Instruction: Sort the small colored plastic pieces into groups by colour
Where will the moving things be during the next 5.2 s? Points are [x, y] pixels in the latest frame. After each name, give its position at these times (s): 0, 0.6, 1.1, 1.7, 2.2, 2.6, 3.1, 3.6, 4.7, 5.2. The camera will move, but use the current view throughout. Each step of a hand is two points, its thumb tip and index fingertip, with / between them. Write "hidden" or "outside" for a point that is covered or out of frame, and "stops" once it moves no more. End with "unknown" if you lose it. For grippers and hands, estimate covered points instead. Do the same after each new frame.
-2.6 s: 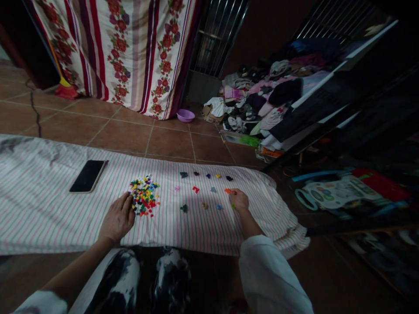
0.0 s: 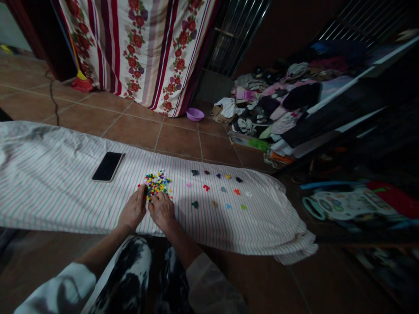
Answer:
small black plastic piece: hidden hidden [167, 194] [212, 188] [241, 184] [244, 182] [243, 180] [241, 181] hidden hidden
left hand: [143, 200]/[144, 186] [144, 201]/[145, 186] [144, 200]/[148, 188] [145, 200]/[147, 189] [145, 200]/[148, 189] [145, 201]/[149, 189] [146, 200]/[150, 188] [146, 200]/[150, 188] [144, 200]/[150, 191] [142, 202]/[150, 193]
right hand: [150, 202]/[150, 201] [152, 200]/[150, 198] [170, 197]/[165, 194] [214, 192]/[210, 187] [243, 187]/[240, 184] [248, 184]/[246, 181] [247, 182]/[244, 179] [246, 182]/[243, 180] [170, 197]/[164, 195] [160, 197]/[155, 194]

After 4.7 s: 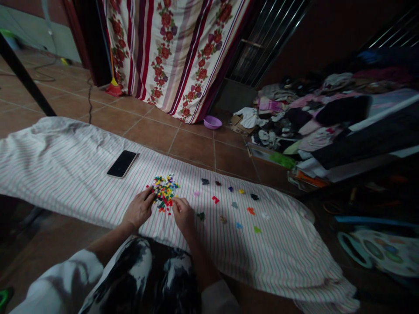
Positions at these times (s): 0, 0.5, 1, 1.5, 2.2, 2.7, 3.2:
small black plastic piece: hidden hidden hidden hidden hidden [161, 199] [172, 199]
right hand: [176, 204]/[171, 200] [166, 202]/[161, 198] [162, 203]/[159, 200] [161, 201]/[160, 198] [163, 201]/[161, 200] [164, 201]/[161, 199] [174, 202]/[171, 198]

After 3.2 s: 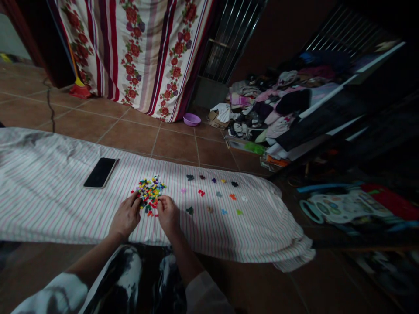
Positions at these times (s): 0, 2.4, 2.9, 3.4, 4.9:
small black plastic piece: [159, 200] [238, 185] [237, 185] [234, 184] hidden
right hand: [161, 202]/[158, 199] [240, 187]/[237, 182] [237, 187]/[237, 181] [236, 186]/[233, 181] [164, 192]/[157, 183]

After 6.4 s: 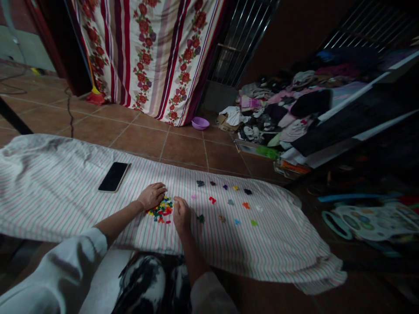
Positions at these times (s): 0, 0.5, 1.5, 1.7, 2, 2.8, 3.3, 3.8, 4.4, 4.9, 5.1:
small white plastic piece: hidden hidden hidden hidden hidden hidden hidden hidden [176, 193] [211, 198] [229, 203]
left hand: [163, 194]/[167, 192] [152, 213]/[158, 202] [153, 216]/[155, 201] [155, 219]/[157, 202] [154, 217]/[156, 203] stops
right hand: [178, 202]/[172, 200] [177, 202]/[171, 200] [178, 204]/[171, 200] [177, 204]/[171, 200] [171, 197]/[167, 193] [164, 193]/[161, 192] [161, 194]/[159, 194] [161, 193]/[160, 192] [176, 196]/[174, 194] [212, 201]/[209, 198] [230, 206]/[227, 202]

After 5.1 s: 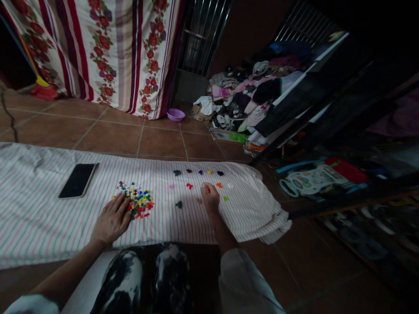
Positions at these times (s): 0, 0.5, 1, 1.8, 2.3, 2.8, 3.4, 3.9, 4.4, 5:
small white plastic piece: [204, 185] [230, 189] [231, 189] [229, 188] [229, 187] hidden hidden hidden hidden hidden
right hand: [205, 187]/[203, 185] [231, 192]/[229, 189] [234, 192]/[231, 190] [232, 192]/[230, 189] [232, 192]/[228, 189] [234, 190]/[231, 187] [173, 197]/[168, 195] [152, 197]/[147, 193] [149, 196]/[146, 195] [148, 193]/[146, 195]

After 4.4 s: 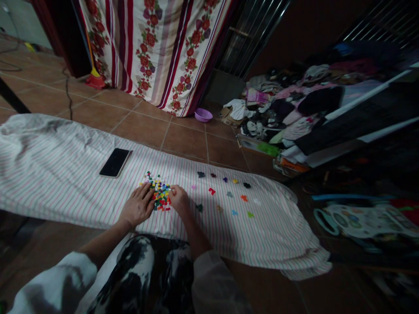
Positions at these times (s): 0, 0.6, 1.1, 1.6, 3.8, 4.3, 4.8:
small white plastic piece: hidden hidden hidden [176, 191] [259, 204] [256, 203] hidden

